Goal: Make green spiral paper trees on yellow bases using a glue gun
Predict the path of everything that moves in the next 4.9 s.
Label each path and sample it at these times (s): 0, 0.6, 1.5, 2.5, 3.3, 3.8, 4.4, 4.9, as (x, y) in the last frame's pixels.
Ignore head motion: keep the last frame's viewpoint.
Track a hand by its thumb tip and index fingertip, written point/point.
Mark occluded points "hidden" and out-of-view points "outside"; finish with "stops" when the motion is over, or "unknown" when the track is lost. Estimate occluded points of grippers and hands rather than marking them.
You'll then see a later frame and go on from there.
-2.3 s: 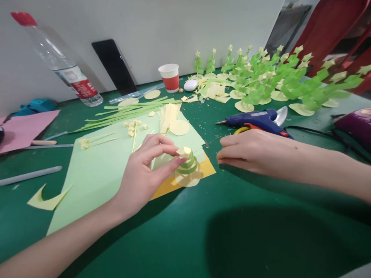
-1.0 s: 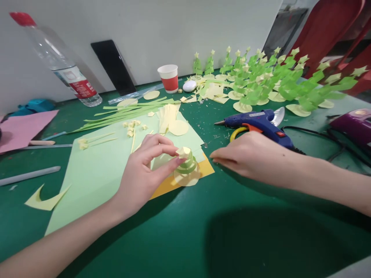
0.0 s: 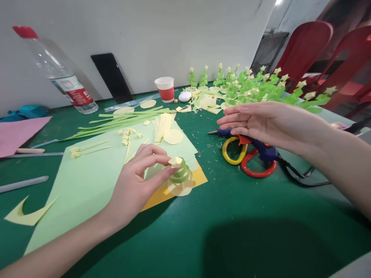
right hand: (233, 111)/(223, 113) (228, 140)/(218, 122) (207, 123)/(192, 121) (212, 93)/(185, 76) (204, 91)/(184, 91) (195, 100)/(207, 98) (181, 102)/(189, 110) (164, 105)/(174, 129)

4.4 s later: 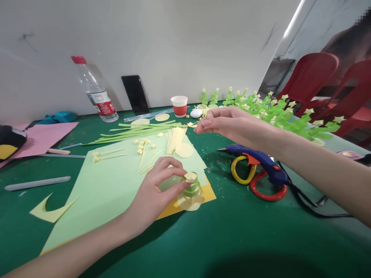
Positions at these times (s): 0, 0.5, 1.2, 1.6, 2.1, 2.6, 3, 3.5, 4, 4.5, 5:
right hand: (200, 124)/(207, 132) (188, 127)/(192, 146) (203, 110)/(209, 129) (196, 149)/(187, 136) (185, 154)/(183, 157) (208, 124)/(211, 130) (204, 122)/(217, 128) (204, 128)/(212, 130) (208, 129)/(204, 132) (202, 128)/(219, 138) (214, 133)/(203, 122)

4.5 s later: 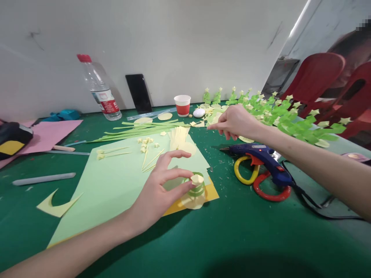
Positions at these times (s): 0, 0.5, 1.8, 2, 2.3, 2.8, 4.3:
green spiral paper tree with yellow star and base: (196, 189) (196, 189) (194, 190) (193, 186) (195, 170) (189, 158) (180, 167)
left hand: (193, 180)/(197, 183) (193, 180)/(194, 184) (195, 184)/(197, 182) (185, 175)/(193, 173) (171, 158)/(178, 158) (170, 170)/(181, 178) (171, 209)/(188, 189)
right hand: (206, 127)/(223, 137) (218, 132)/(206, 121) (196, 184)/(196, 185) (198, 182)/(199, 183) (199, 164)/(203, 165) (187, 149)/(190, 149) (180, 160)/(183, 161)

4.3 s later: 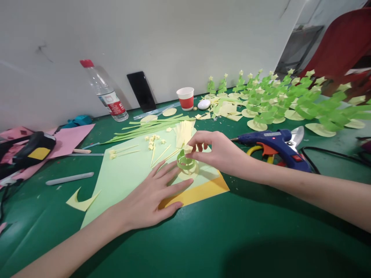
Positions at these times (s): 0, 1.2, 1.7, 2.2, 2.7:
left hand: (181, 203)/(196, 183) (179, 201)/(193, 182) (176, 194)/(187, 180) (172, 185)/(184, 179) (169, 179)/(177, 175)

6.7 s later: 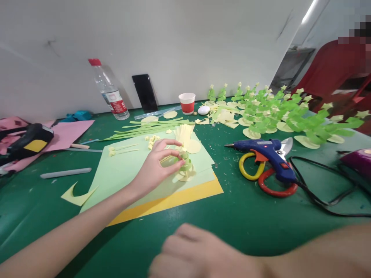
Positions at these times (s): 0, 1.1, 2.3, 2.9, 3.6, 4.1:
left hand: (185, 161)/(180, 167) (189, 165)/(184, 170) (186, 163)/(182, 168) (181, 159)/(179, 158) (173, 189)/(185, 185) (174, 191)/(186, 185)

